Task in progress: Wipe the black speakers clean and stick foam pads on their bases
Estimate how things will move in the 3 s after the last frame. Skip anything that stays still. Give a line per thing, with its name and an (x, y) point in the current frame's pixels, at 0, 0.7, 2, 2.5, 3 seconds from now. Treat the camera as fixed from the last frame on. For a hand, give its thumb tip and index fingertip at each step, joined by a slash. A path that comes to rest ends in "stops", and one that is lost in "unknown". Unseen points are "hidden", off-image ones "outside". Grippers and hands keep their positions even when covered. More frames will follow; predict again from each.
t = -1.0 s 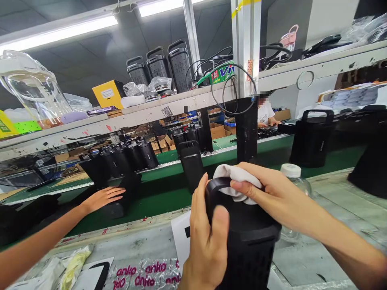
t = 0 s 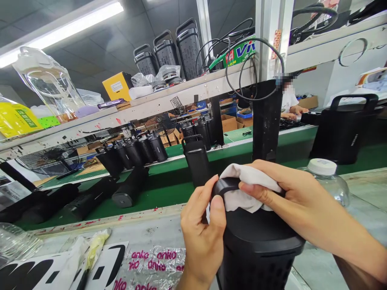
black speaker with handle: (257, 242) (260, 240) (281, 244) (201, 205) (178, 195)
left hand: (216, 193)/(221, 176) (219, 197)/(224, 178) (183, 204)/(181, 193) unknown
right hand: (238, 183)/(238, 185) (242, 187)/(251, 191) (280, 168)/(293, 172) unknown

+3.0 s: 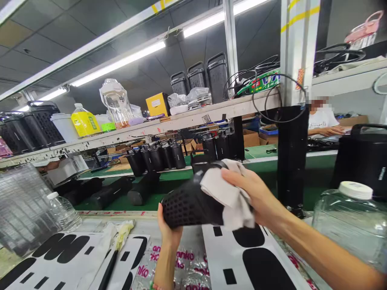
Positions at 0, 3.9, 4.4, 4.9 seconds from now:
black speaker with handle: (200, 201) (252, 211) (249, 212) (272, 245)
left hand: (162, 209)/(169, 203) (268, 227)/(229, 189) (271, 232)/(230, 190) outside/(245, 205)

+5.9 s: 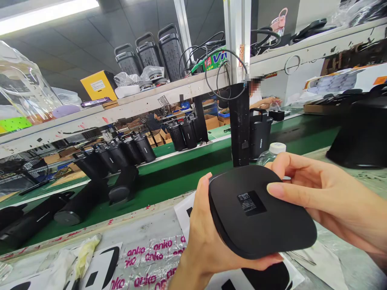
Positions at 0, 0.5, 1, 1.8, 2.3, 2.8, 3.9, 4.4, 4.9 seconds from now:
black speaker with handle: (248, 217) (247, 218) (247, 218) (247, 218) (246, 218) (243, 215) (274, 227) (254, 230) (253, 227)
white wiping cloth: (317, 264) (317, 264) (317, 264) (317, 264) (317, 264) (317, 264) (317, 264) (353, 181) (248, 227)
black foam pad with square cutout: (261, 211) (260, 211) (260, 212) (259, 211) (258, 212) (241, 210) hidden hidden hidden
left hand: (279, 263)/(207, 175) (281, 261)/(208, 175) (285, 263)/(206, 179) (278, 259)/(203, 179) (278, 256)/(204, 181) (269, 249)/(201, 179) (184, 193)/(197, 184) (204, 215)/(201, 201) (202, 216)/(206, 208)
right hand: (266, 192)/(278, 186) (264, 191)/(276, 186) (264, 186)/(278, 187) (265, 185)/(281, 188) (261, 188)/(273, 188) (230, 204)/(216, 163) (330, 231)/(312, 226) (330, 203)/(323, 205) (256, 245)/(239, 245)

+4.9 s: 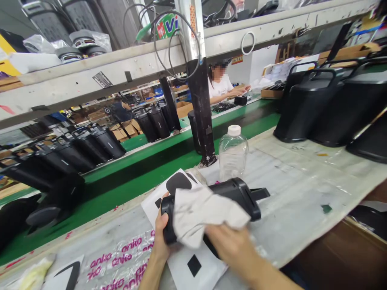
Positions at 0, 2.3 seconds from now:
black speaker with handle: (213, 208) (223, 208)
white wiping cloth: (203, 213) (178, 228)
left hand: (165, 209)/(172, 199) (187, 237)/(177, 200)
right hand: (212, 226)/(198, 228) (194, 241)/(177, 242)

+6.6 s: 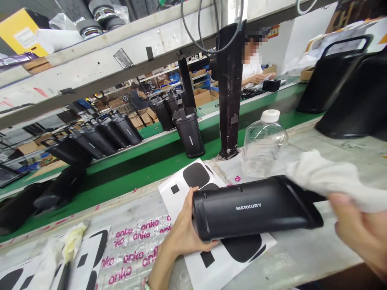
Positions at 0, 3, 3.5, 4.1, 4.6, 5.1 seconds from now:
black speaker with handle: (254, 209) (207, 221) (210, 221) (215, 220) (187, 185) (211, 182)
white wiping cloth: hidden (236, 155) (194, 184) (236, 141) (236, 158) (216, 131)
left hand: (216, 241)/(193, 187) (221, 249)/(169, 195) unknown

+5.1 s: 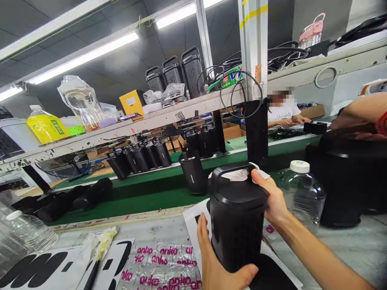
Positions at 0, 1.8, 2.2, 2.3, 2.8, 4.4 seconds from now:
black speaker with handle: (236, 219) (165, 190) (157, 186) stops
white wiping cloth: (242, 173) hidden (244, 187) (240, 185) (208, 221) hidden
black speaker with handle: (194, 172) (194, 172) (194, 172) (194, 172) (194, 172) (220, 237)
left hand: (241, 265)/(202, 218) (167, 173)/(164, 173) (156, 172)/(151, 171) (154, 165)/(154, 165) (206, 189)/(192, 200) (189, 249)/(179, 196)

